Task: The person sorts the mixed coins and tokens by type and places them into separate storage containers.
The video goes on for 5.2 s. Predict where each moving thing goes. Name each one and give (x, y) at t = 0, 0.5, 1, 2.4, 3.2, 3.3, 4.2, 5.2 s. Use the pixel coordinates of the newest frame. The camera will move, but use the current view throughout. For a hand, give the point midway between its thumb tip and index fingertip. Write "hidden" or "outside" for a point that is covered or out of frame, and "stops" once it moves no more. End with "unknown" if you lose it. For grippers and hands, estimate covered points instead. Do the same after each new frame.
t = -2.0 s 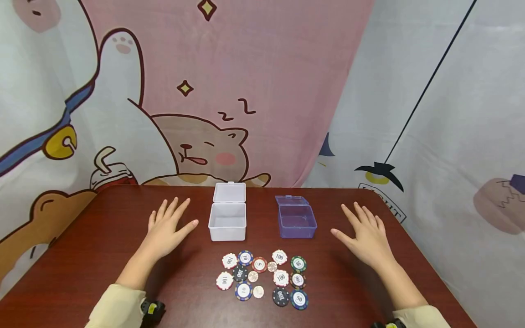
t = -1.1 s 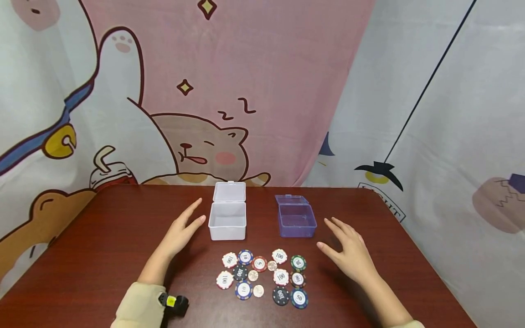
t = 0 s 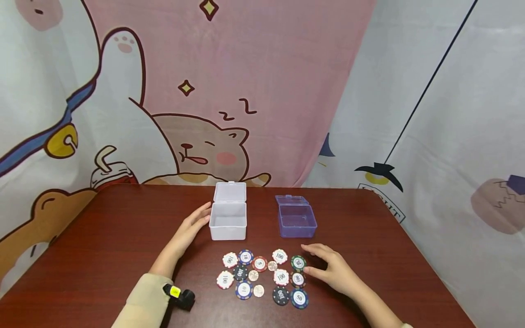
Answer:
green poker chip: (299, 263) (299, 263) (299, 263) (302, 261) (293, 257) (292, 256) (274, 247) (254, 230)
right hand: (308, 258) (307, 260) (304, 262) (307, 262) (297, 259) (296, 259) (279, 251) (258, 232)

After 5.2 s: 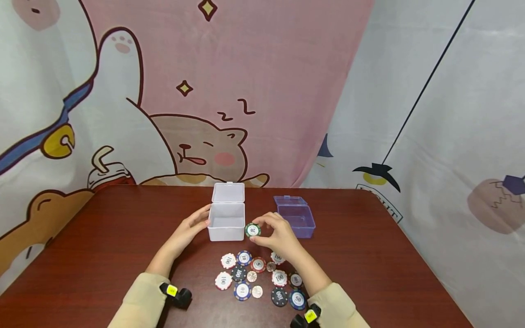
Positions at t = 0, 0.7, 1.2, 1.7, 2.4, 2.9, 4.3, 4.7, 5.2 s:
green poker chip: (253, 231) (242, 217) (237, 212) (236, 213) (237, 225) stops
right hand: (257, 233) (247, 219) (242, 214) (240, 214) (239, 215) (241, 216) (231, 256) (231, 261) (231, 262)

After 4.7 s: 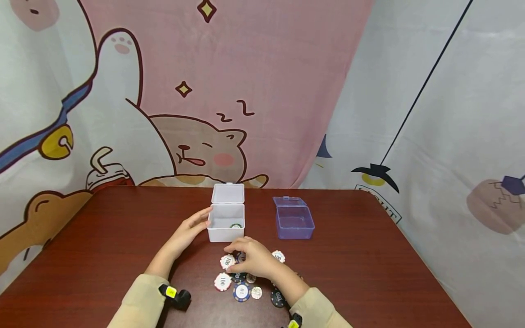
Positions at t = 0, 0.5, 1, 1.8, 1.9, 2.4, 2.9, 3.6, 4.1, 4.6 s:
white poker chip with red marks: (227, 261) (227, 261) (227, 262) (227, 258) (228, 257) (231, 244) (233, 232) (236, 219) (236, 213) (236, 213)
right hand: (230, 262) (230, 263) (230, 264) (231, 259) (231, 258) (234, 247) (236, 234) (238, 220) (238, 214) (238, 214)

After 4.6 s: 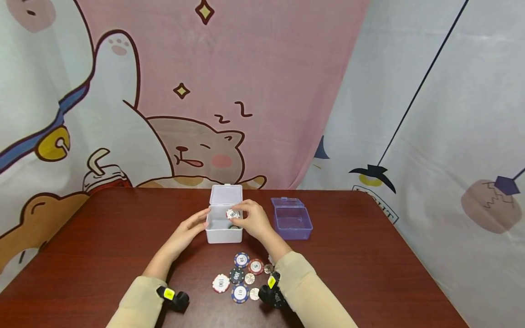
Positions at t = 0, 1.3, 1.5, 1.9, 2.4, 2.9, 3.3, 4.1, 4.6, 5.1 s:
right hand: (236, 215) (241, 229) (241, 236) (242, 246) (244, 253) (244, 258) (245, 260) (244, 262) (245, 258) (245, 255)

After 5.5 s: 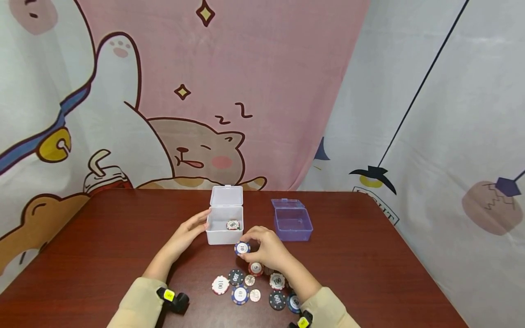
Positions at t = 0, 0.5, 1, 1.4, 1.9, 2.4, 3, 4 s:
blue poker chip: (242, 248) (240, 234) (239, 223) (237, 217) (233, 214) (233, 215) (233, 225) (233, 225)
right hand: (245, 251) (243, 236) (243, 225) (241, 219) (238, 215) (237, 217) (237, 217) (232, 240)

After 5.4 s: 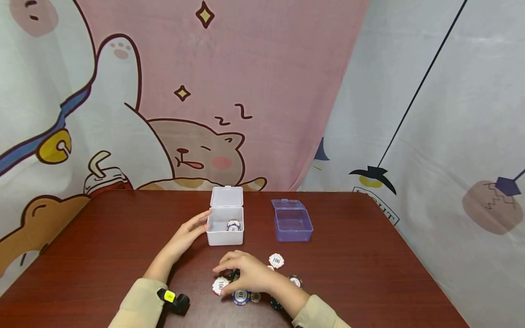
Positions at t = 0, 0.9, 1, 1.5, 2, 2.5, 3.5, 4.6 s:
white poker chip with red marks: (221, 286) (220, 286) (221, 286) (219, 286) (220, 280) (227, 266) (236, 232) (235, 217)
right hand: (221, 284) (221, 290) (221, 290) (221, 289) (222, 283) (229, 269) (237, 235) (237, 218)

